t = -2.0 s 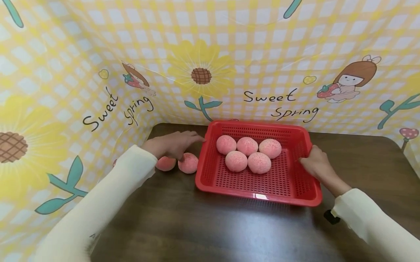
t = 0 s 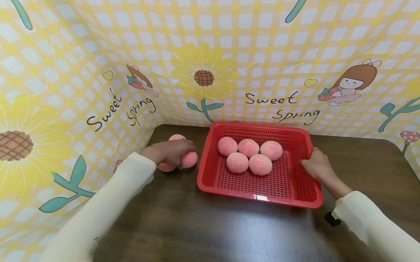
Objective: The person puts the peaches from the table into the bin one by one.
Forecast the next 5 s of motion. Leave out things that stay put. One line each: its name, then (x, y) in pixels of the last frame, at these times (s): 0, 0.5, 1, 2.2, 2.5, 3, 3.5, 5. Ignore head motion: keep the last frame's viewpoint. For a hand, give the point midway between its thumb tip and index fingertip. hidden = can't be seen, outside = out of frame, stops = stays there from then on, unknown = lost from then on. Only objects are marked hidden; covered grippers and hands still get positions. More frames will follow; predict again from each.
pink peach: (188, 159) (190, 147) (199, 143) (221, 160) (223, 165) (223, 171) (224, 175) (225, 179)
left hand: (184, 160) (185, 146) (194, 145) (215, 159) (216, 164) (215, 172) (216, 176) (215, 180)

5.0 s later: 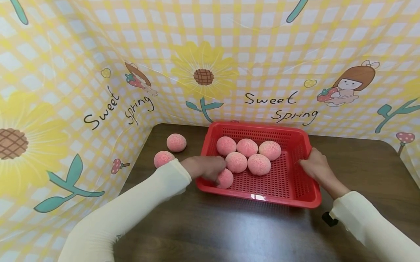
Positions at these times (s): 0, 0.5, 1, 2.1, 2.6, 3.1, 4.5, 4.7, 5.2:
pink peach: (176, 143) (176, 143) (176, 143) (179, 144) (178, 144) (179, 140) (196, 131) (198, 130) (206, 130)
left hand: (214, 180) (213, 152) (183, 128) (179, 141) (179, 137) (176, 139) (192, 131) (195, 130) (202, 131)

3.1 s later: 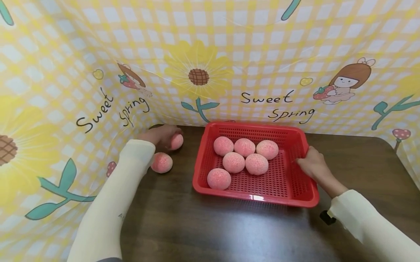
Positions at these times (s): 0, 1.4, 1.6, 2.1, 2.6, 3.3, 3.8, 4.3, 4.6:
pink peach: (175, 141) (192, 132) (194, 131) (202, 131) (216, 139) (235, 150) (243, 164) (243, 172) (244, 178)
left hand: (172, 140) (188, 132) (191, 131) (198, 132) (212, 140) (230, 151) (239, 164) (240, 174) (241, 180)

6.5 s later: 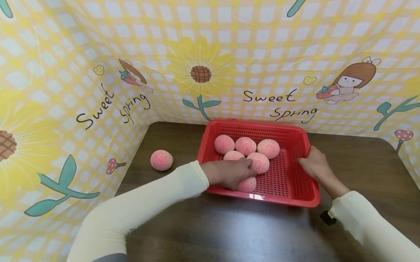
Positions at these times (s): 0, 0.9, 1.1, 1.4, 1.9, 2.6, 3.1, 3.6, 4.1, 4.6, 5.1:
pink peach: (161, 160) (161, 160) (161, 160) (162, 160) (163, 160) (164, 160) (169, 152) (180, 141) (190, 137) (201, 137) (210, 139)
left hand: (244, 182) (171, 144) (161, 152) (159, 156) (162, 160) (159, 161) (165, 151) (177, 141) (188, 136) (199, 137) (208, 140)

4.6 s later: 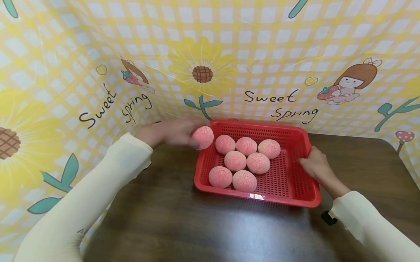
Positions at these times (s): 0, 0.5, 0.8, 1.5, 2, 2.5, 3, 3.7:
pink peach: (203, 137) (212, 139) (219, 141) (243, 147) (259, 162) (272, 176) (274, 184) (274, 186)
left hand: (201, 137) (209, 140) (216, 142) (237, 149) (254, 162) (266, 176) (268, 183) (266, 188)

